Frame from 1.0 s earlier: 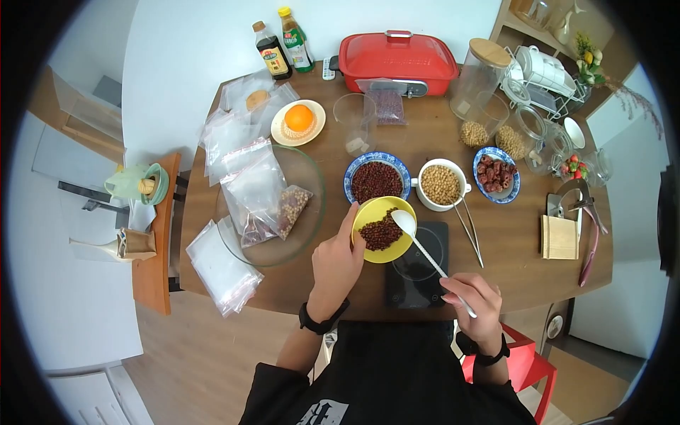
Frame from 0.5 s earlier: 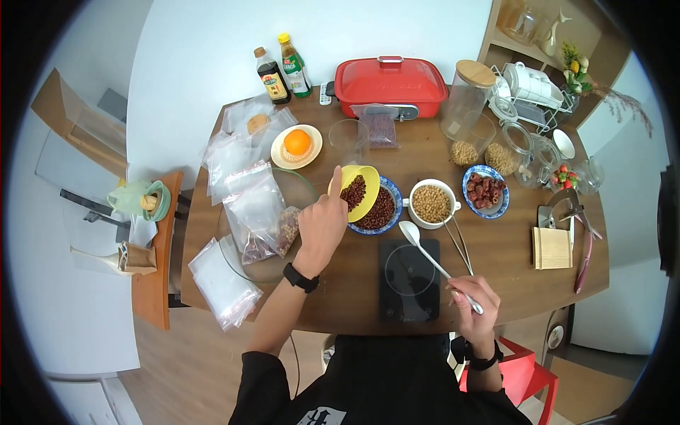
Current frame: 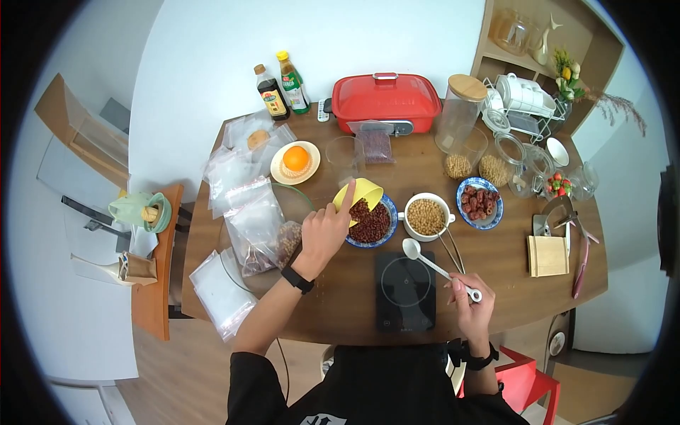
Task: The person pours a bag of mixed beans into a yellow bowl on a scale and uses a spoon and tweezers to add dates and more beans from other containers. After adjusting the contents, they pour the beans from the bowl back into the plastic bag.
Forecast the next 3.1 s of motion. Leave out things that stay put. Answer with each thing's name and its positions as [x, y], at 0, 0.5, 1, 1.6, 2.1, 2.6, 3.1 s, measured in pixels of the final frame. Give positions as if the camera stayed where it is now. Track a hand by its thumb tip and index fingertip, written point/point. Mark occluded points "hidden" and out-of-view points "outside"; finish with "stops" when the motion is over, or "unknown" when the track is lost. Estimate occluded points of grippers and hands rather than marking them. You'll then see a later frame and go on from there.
yellow bowl: [359, 198] [353, 190] [335, 200] [335, 280] [373, 288] [394, 285] [398, 283]
long white spoon: [439, 270] [420, 253] [399, 236] [401, 231] [404, 238] [422, 286] [424, 283]
left hand: [341, 212]/[352, 181] [330, 205]/[349, 174] [314, 214]/[308, 182] [316, 289]/[313, 272] [352, 297]/[353, 277] [377, 293]/[373, 272] [384, 303]/[371, 276]
right hand: [456, 282]/[451, 276] [440, 261]/[435, 256] [417, 246]/[412, 241] [419, 240]/[414, 235] [428, 246]/[423, 243] [450, 286]/[444, 284] [447, 300]/[449, 284]

